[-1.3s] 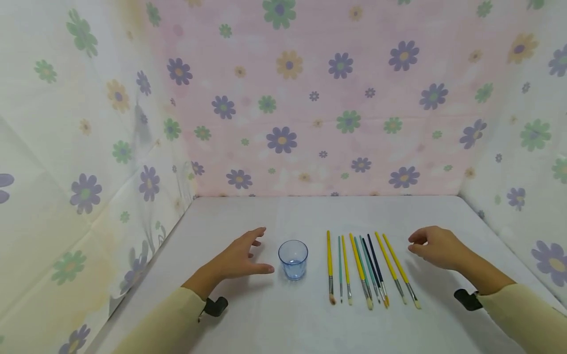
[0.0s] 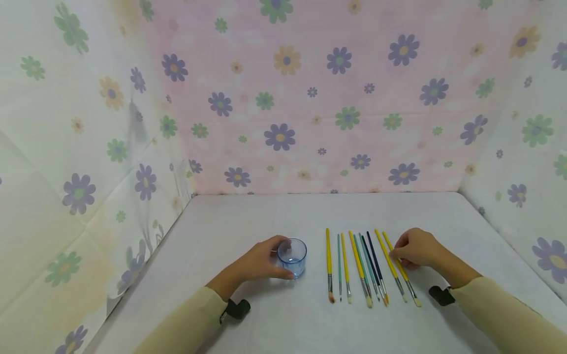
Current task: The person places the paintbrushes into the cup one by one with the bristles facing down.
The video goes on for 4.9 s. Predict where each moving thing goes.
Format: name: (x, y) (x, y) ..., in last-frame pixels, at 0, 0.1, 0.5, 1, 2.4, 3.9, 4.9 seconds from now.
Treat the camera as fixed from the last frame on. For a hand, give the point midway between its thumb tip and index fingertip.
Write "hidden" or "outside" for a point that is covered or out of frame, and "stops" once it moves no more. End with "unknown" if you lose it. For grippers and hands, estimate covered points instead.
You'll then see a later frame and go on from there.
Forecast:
yellow paintbrush: (401, 268) (401, 269) (401, 268) (402, 268) (380, 218) (323, 208) (306, 226)
right hand: (388, 255) (388, 256) (389, 255) (391, 253) (372, 202) (321, 202) (301, 218)

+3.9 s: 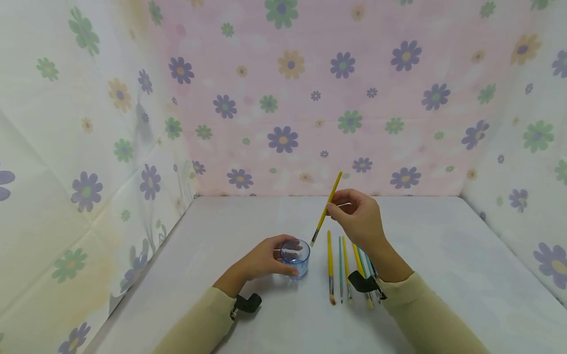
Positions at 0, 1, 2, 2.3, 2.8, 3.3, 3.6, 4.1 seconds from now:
yellow paintbrush: (326, 209) (308, 227) (303, 235) stops
right hand: (323, 204) (303, 219) (298, 227) (301, 227) (300, 226) (300, 224) (302, 223) (322, 221)

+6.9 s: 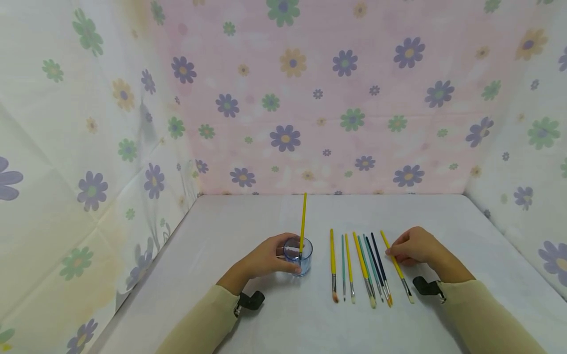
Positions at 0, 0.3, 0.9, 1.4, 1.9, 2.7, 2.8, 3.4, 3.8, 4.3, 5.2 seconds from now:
yellow paintbrush: (397, 266) (397, 266) (397, 266) (395, 263) (394, 257) (393, 246) (391, 244) (380, 233) (376, 221) (364, 219) (345, 208)
right hand: (385, 252) (384, 255) (385, 254) (385, 250) (384, 242) (381, 230) (379, 228) (370, 216) (367, 207) (358, 207) (343, 204)

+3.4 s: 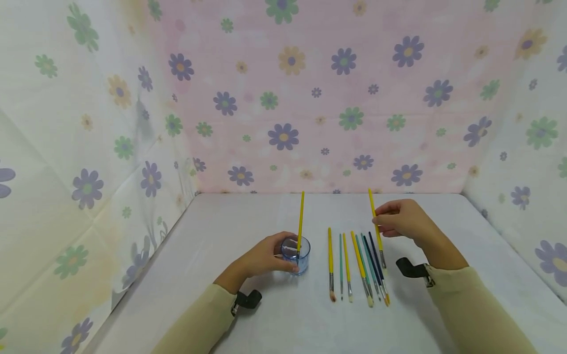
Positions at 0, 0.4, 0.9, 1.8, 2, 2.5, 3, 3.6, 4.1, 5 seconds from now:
yellow paintbrush: (377, 232) (374, 220) (362, 218) (343, 207) (340, 206) (325, 217) (316, 228) (313, 233) (311, 235) (303, 232)
right hand: (367, 216) (365, 206) (356, 206) (341, 203) (336, 204) (323, 214) (314, 223) (310, 228) (308, 230) (313, 228)

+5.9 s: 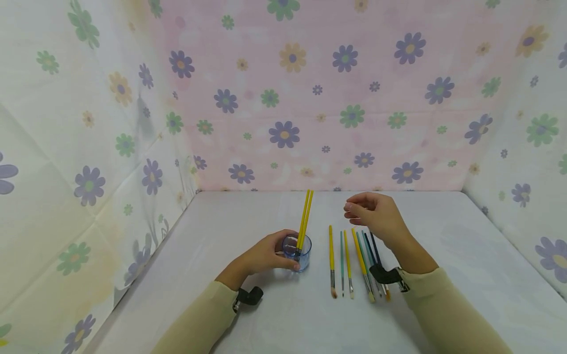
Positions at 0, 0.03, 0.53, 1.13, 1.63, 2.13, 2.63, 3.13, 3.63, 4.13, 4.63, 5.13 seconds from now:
dark blue paintbrush: (379, 263) (379, 263) (379, 263) (379, 263) (379, 263) (379, 263) (378, 263) (382, 261) (388, 262) (389, 260) (387, 253) (381, 241)
right hand: (340, 205) (342, 204) (356, 200) (368, 204) (370, 222) (368, 238) (368, 245) (375, 245) (377, 246) (379, 244) (378, 235) (376, 220)

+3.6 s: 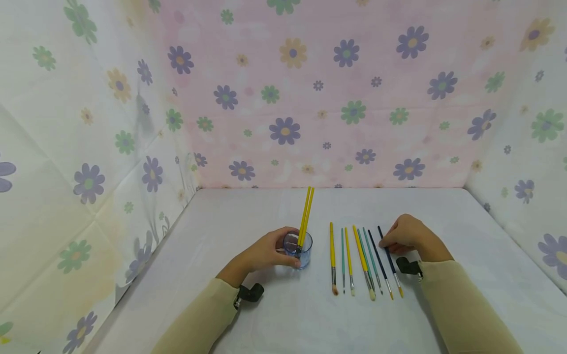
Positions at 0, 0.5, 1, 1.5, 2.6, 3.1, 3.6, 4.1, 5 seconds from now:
dark blue paintbrush: (391, 262) (390, 259) (390, 251) (385, 239) (377, 217) (371, 208) (361, 205) (348, 203) (323, 220)
right hand: (379, 243) (380, 242) (379, 232) (377, 217) (374, 199) (369, 194) (361, 193) (351, 193) (324, 209)

